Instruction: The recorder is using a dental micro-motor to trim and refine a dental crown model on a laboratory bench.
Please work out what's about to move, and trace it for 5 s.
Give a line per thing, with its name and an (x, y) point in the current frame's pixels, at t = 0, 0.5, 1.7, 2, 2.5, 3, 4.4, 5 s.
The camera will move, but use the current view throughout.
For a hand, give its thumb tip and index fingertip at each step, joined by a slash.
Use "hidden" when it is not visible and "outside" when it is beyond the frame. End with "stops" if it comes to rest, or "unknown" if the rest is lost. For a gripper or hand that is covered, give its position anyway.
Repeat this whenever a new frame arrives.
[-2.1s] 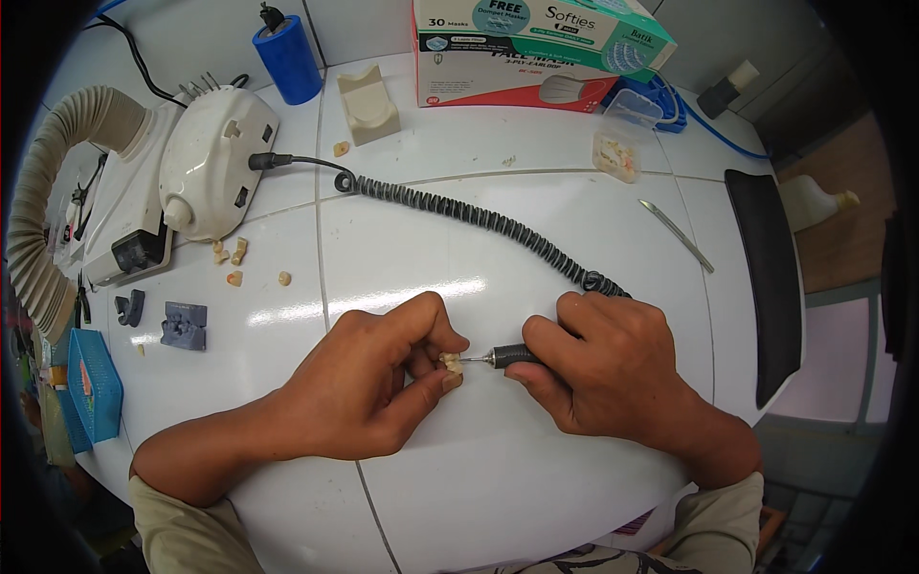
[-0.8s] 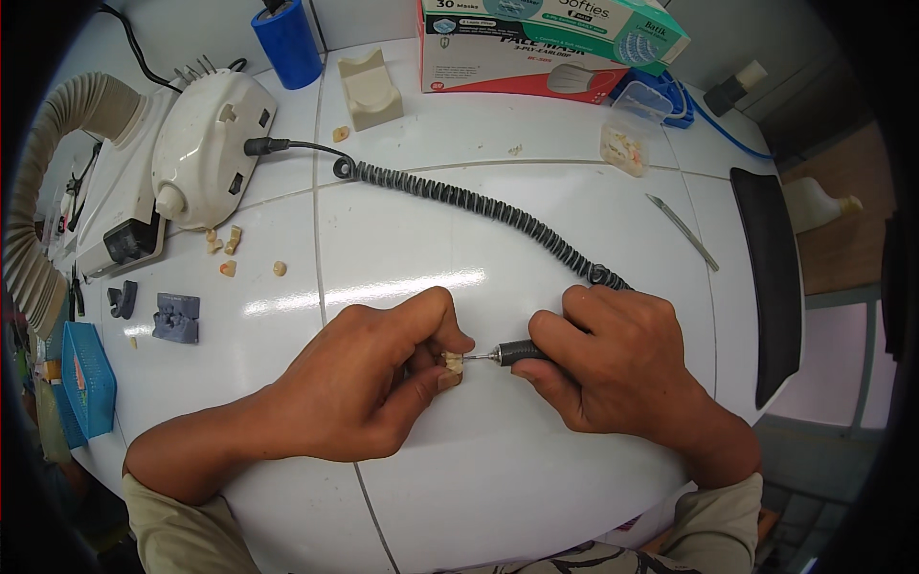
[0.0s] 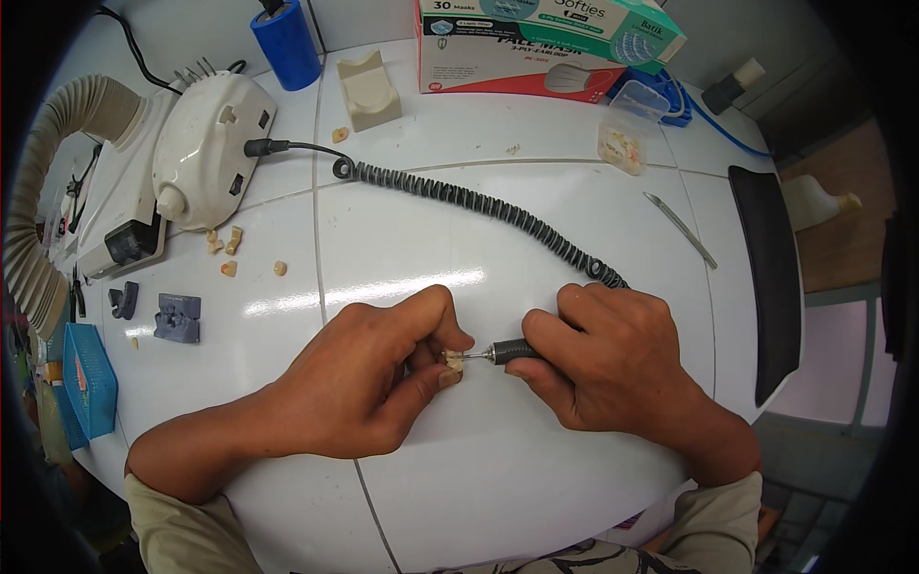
black micro-motor handpiece with coiled cord: (513, 350) (513, 349) (531, 340) (533, 340) (530, 358) (495, 348) (464, 338) (496, 335)
ivory dental crown model: (454, 360) (452, 361) (452, 350) (457, 355) (446, 333) (467, 324) stops
left hand: (438, 375)/(448, 354) (440, 371)/(451, 349) (450, 373)/(445, 346) (462, 372)/(442, 347) (446, 354)/(430, 329) (423, 304)/(427, 278) (587, 133)/(590, 130) (424, 223)/(429, 203)
right hand: (510, 365)/(552, 346) (508, 365)/(551, 348) (521, 356)/(566, 336) (523, 355)/(567, 334) (519, 369)/(565, 331) (500, 363)/(532, 327) (481, 361)/(509, 325) (485, 373)/(535, 325)

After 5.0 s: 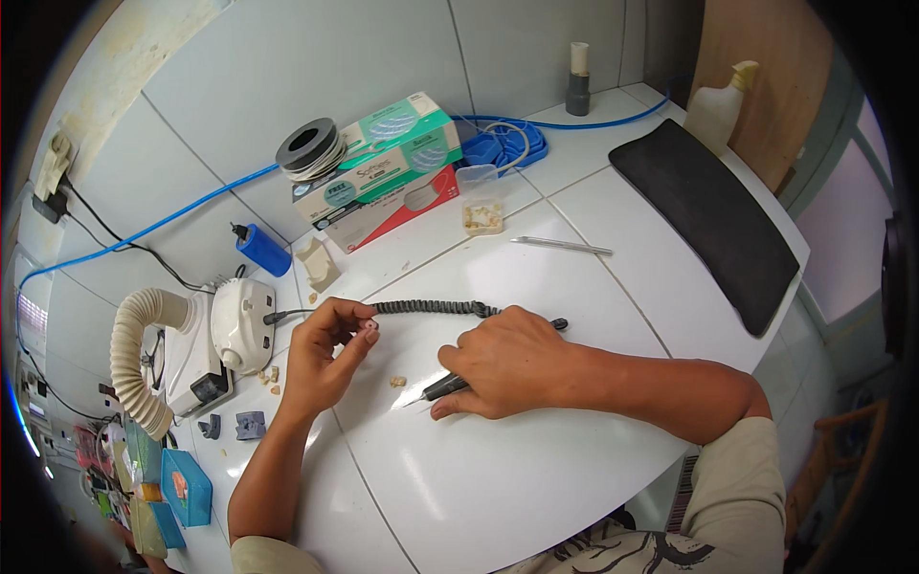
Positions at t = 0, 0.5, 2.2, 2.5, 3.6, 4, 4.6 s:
black micro-motor handpiece with coiled cord: (447, 386) (459, 348) hidden hidden (456, 366) (455, 364) hidden
small pink dental piece: (370, 326) (404, 363) (410, 376) stops
left hand: (371, 332)/(369, 319) (402, 372)/(400, 360) (415, 384)/(400, 378) (416, 387)/(400, 380) (412, 386)/(395, 385) stops
right hand: (443, 413)/(480, 371) (453, 365)/(482, 340) unknown

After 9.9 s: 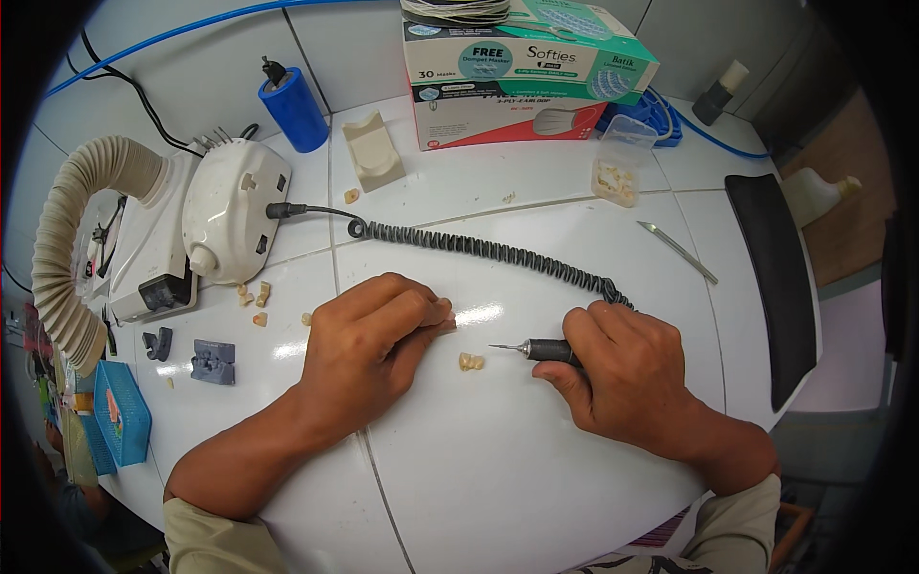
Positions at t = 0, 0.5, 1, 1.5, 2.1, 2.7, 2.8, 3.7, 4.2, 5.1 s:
black micro-motor handpiece with coiled cord: (550, 350) (549, 353) (548, 354) (549, 355) (549, 356) (550, 358) (549, 358) (550, 361) (550, 362) (552, 379)
ivory dental crown model: (471, 362) (471, 362) (471, 362) (471, 362) (471, 362) (470, 369) (470, 369) (463, 358) (466, 360) (479, 388)
left hand: (439, 322)/(437, 316) (430, 317)/(418, 315) (429, 317)/(421, 314) (426, 325)/(428, 314) (412, 322)/(427, 305) (449, 383)/(466, 361) (449, 383)/(466, 362) (440, 380)/(459, 346) (452, 375)/(468, 355) (469, 410)/(466, 381)

